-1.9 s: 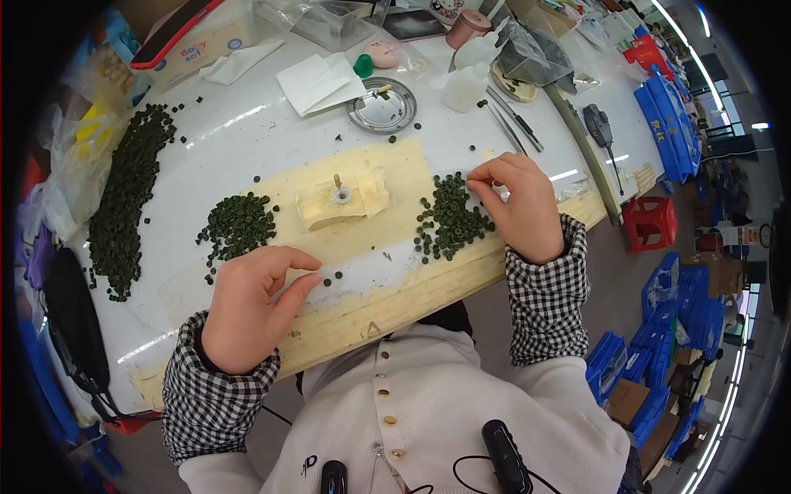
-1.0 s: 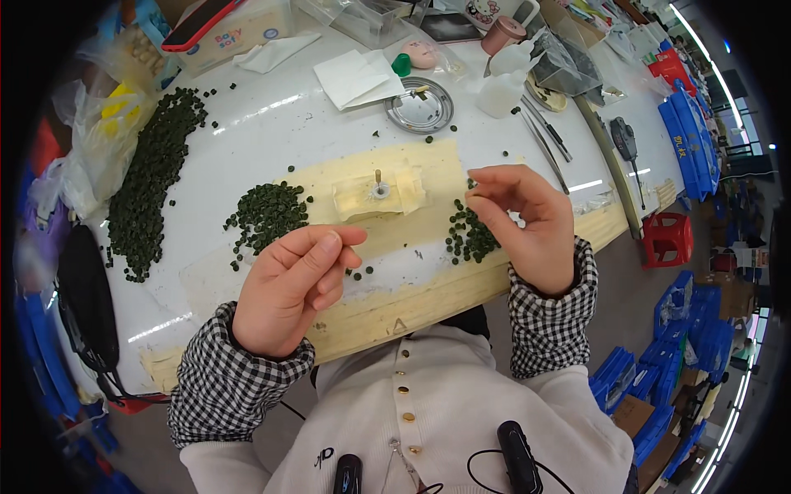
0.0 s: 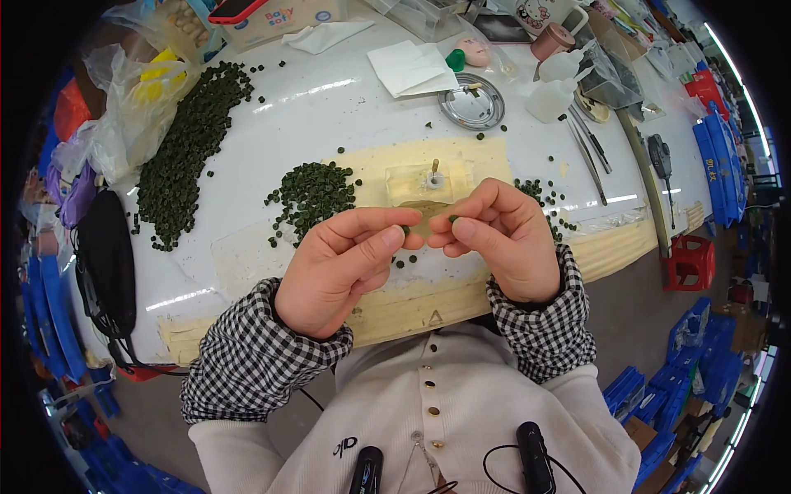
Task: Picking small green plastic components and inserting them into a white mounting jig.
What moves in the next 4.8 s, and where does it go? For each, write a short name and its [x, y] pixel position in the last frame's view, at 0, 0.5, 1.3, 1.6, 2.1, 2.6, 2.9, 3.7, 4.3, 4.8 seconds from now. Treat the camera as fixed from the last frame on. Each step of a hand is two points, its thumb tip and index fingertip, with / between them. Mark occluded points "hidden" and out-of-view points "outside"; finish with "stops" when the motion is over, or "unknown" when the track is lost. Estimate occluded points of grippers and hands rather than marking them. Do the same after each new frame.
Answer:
small green plastic component: [454, 220] [448, 223] [420, 243] [419, 242] [418, 242] [418, 241] [402, 221] [408, 223] stops
left hand: [389, 232]/[412, 215] [389, 233]/[406, 216] [395, 237]/[407, 239] [395, 237]/[406, 242] [398, 240]/[403, 247] [403, 241]/[405, 248] [389, 232]/[390, 222] [393, 244]/[398, 221] stops
right hand: [460, 226]/[451, 213] [456, 237]/[437, 209] [433, 254]/[420, 231] [434, 253]/[419, 229] [434, 251]/[418, 235] [431, 252]/[420, 224] [422, 252]/[408, 222] [431, 247]/[409, 220] stops

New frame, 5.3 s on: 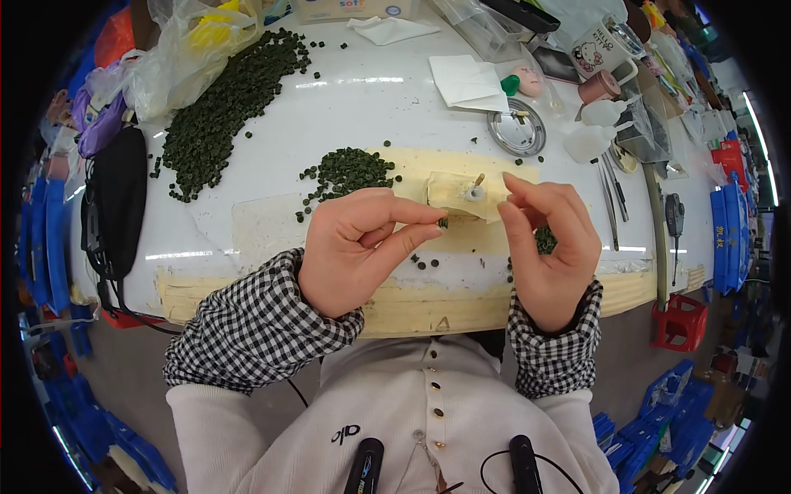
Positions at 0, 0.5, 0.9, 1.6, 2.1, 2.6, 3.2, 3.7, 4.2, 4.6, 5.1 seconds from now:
thin needle applicator with wooden handle: [478, 182] [484, 183] [481, 223] [508, 207] [490, 183] [479, 182] stops
right hand: [503, 212]/[511, 181] [497, 187]/[505, 174] [488, 215]/[489, 205] [517, 191]/[518, 192] [501, 176]/[514, 173] [490, 226]/[487, 199] [467, 257]/[446, 224] [468, 256]/[451, 219] [460, 256]/[444, 220] [461, 254]/[445, 223] [459, 252]/[448, 215]

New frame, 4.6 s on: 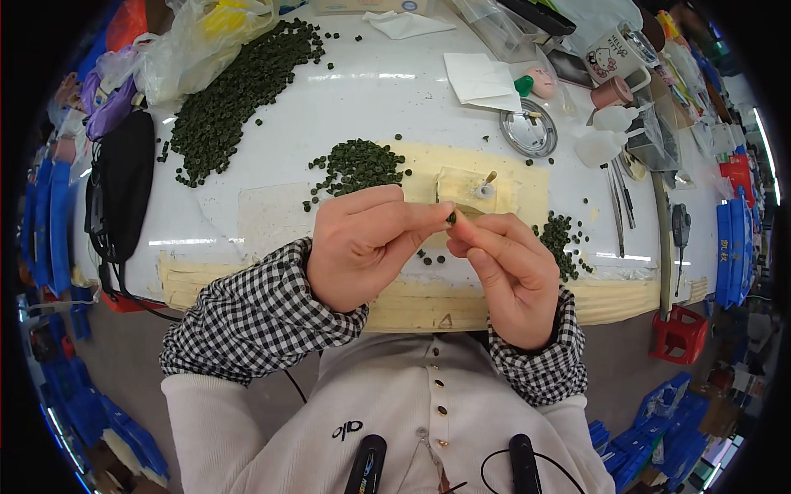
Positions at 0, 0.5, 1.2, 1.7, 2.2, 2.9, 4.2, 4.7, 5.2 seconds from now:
thin needle applicator with wooden handle: [491, 179] [491, 179] [491, 179] [491, 179] [491, 179] [491, 179] [511, 222] [508, 222] [503, 228]
left hand: [427, 226]/[450, 205] [422, 224]/[437, 203] [412, 238]/[440, 203] [424, 224]/[434, 204] stops
right hand: [470, 252]/[455, 219] [467, 249]/[459, 210] [458, 258]/[458, 211] [472, 244]/[457, 207] [472, 244]/[459, 207] [491, 231]/[487, 194] [524, 223]/[529, 205] [532, 221]/[527, 207] [497, 223]/[511, 209]

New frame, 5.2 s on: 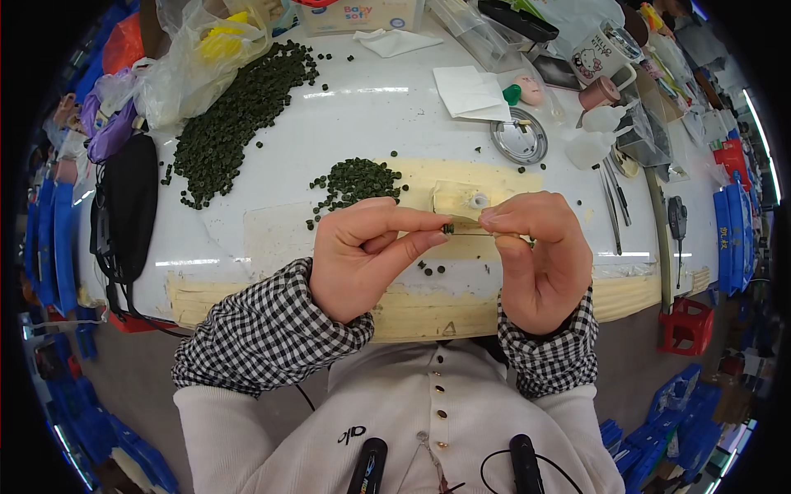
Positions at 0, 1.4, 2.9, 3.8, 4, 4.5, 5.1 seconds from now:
thin needle applicator with wooden handle: [494, 235] [481, 189] stops
small green plastic component: hidden hidden [462, 258] [455, 263] [453, 261] [457, 256] [455, 244]
right hand: [489, 231]/[501, 216] [541, 229]/[548, 228] [461, 272]/[463, 250] [458, 275]/[458, 255] [459, 273]/[458, 253] [461, 267]/[462, 246] [462, 266]/[462, 238]

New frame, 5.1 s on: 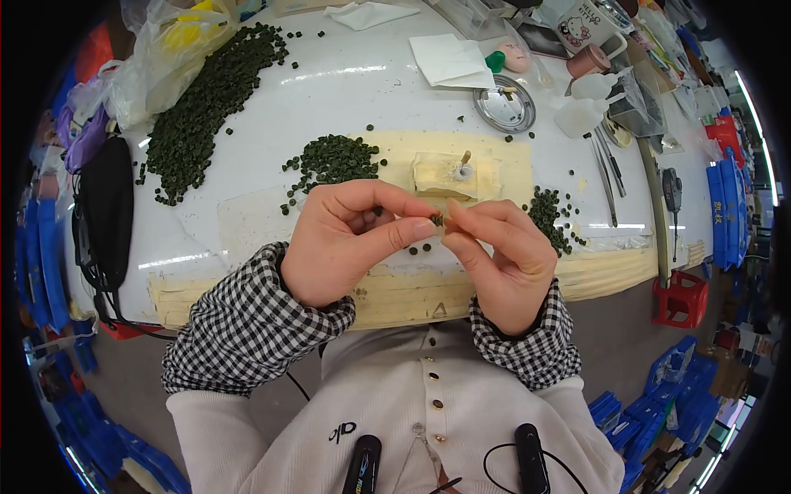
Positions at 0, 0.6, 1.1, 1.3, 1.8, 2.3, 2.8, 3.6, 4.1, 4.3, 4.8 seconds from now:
thin needle applicator with wooden handle: [465, 159] [465, 159] [465, 159] [465, 159] [465, 159] [465, 159] [465, 159] [507, 188] [470, 207] [497, 197] [506, 207]
left hand: [420, 235]/[423, 218] [413, 230]/[422, 208] stops
right hand: [449, 244]/[447, 213] [445, 242]/[440, 213] [446, 244]/[439, 214] [445, 243]/[441, 214] [451, 240]/[449, 207] [445, 246]/[436, 208] [454, 240]/[446, 202] [512, 183]/[524, 169] [491, 199]/[487, 186] [515, 194]/[509, 176] [544, 201]/[525, 188]

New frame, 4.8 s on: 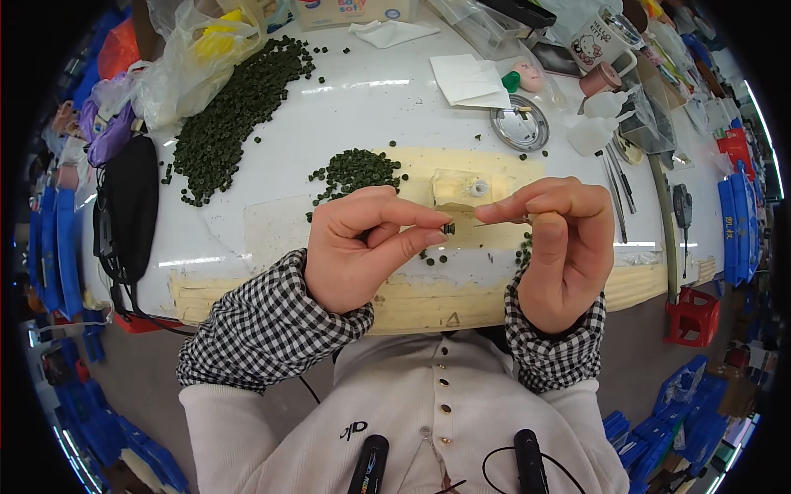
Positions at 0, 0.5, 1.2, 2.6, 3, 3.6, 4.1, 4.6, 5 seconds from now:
thin needle applicator with wooden handle: [514, 220] [501, 243] [493, 180] stops
small green plastic component: [446, 228] [447, 235] [437, 209] [443, 216] [441, 217] [442, 235] stops
small green plastic component: [451, 228] [453, 235] [441, 209] [456, 218] [454, 225] [450, 235] stops
left hand: [431, 242]/[439, 219] [432, 246]/[443, 224] [427, 223]/[432, 207] [434, 228]/[438, 218] [426, 232]/[432, 211] [424, 244]/[438, 224] stops
right hand: [548, 215]/[533, 203] [531, 240]/[523, 227] [505, 177]/[516, 172] [463, 231]/[463, 212] [487, 266]/[477, 245] [468, 251]/[472, 233] [468, 249]/[473, 232] [469, 250]/[474, 225] [464, 247]/[467, 226]

